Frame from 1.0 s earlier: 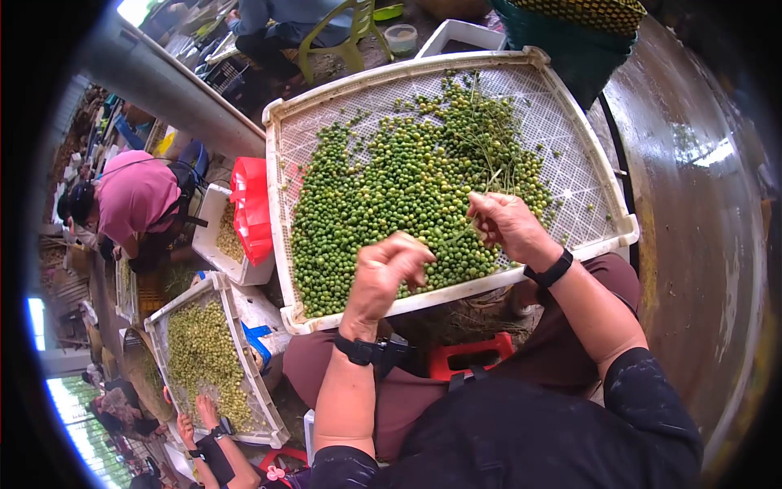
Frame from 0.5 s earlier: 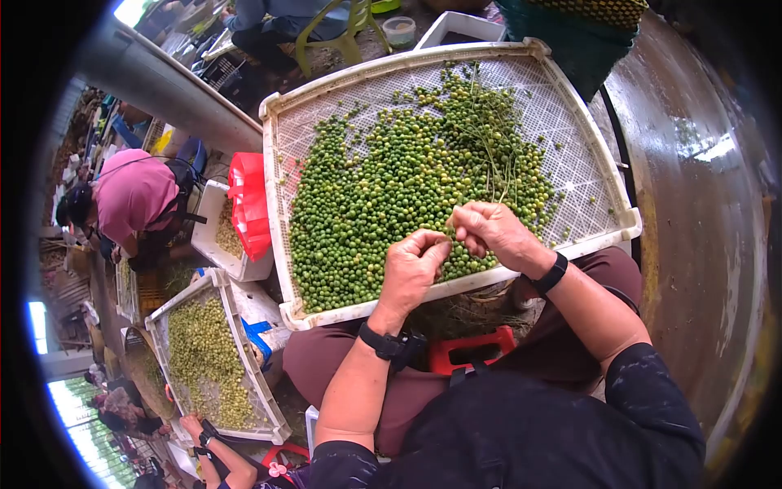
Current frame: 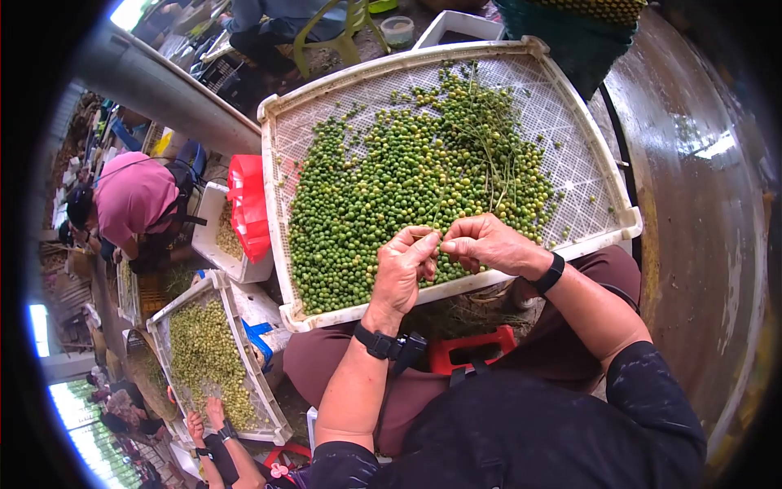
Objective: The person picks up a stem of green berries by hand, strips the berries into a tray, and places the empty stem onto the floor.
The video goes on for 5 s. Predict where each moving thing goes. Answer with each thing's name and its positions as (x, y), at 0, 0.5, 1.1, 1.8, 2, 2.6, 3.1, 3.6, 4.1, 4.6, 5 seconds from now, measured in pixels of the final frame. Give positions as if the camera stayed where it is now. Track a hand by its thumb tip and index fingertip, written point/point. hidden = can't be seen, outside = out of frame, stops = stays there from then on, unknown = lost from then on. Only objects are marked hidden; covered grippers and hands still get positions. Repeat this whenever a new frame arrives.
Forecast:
small green berry stem: (439, 242) (425, 252) (437, 265) (431, 244) (439, 247) (480, 302) hidden hidden hidden hidden hidden
tangled bunch of berry stems: (487, 130) (487, 130) (487, 130) (487, 130) (487, 130) (487, 130) (487, 130) (487, 130) (490, 136) (480, 134) (480, 166)
left hand: (431, 234)/(433, 236) (412, 229)/(417, 230) (421, 235)/(429, 238) (419, 242)/(422, 238) (434, 247)/(438, 246) (466, 338)/(468, 317) (451, 267)/(452, 254) (458, 280)/(456, 273) (464, 345)/(464, 312) (464, 340)/(463, 307) (471, 338)/(475, 304)
right hand: (445, 245)/(448, 254) (454, 236)/(451, 233) (447, 266)/(452, 271) (443, 251)/(450, 258) (441, 248)/(451, 255) (514, 190)/(512, 187) (546, 208)/(539, 181) (475, 304)/(463, 280) (510, 158)/(519, 153) (496, 134)/(502, 125) (546, 161)/(540, 149)

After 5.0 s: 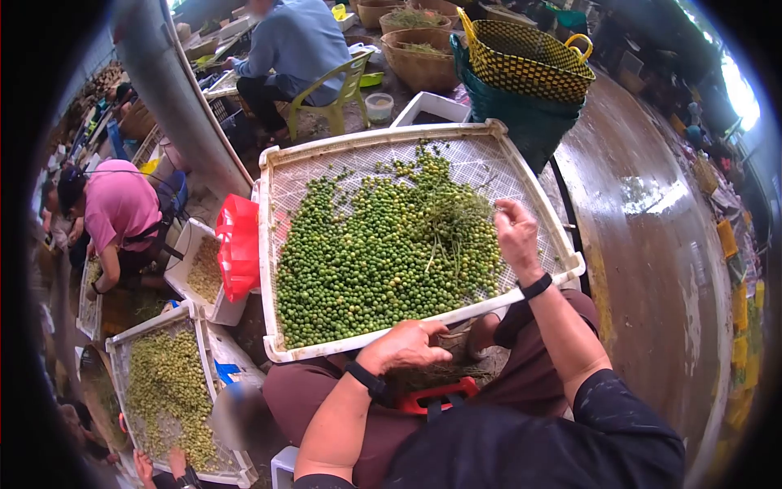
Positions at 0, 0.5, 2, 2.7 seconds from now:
long branched berry stem: hidden hidden (422, 284) (399, 294)
left hand: (447, 356)/(447, 332) (421, 315)/(415, 298) (431, 287)/(422, 282) (389, 280)/(400, 279)
right hand: (501, 215)/(497, 207) (485, 209)/(500, 206) (415, 268)/(419, 264) (443, 289)/(434, 280)

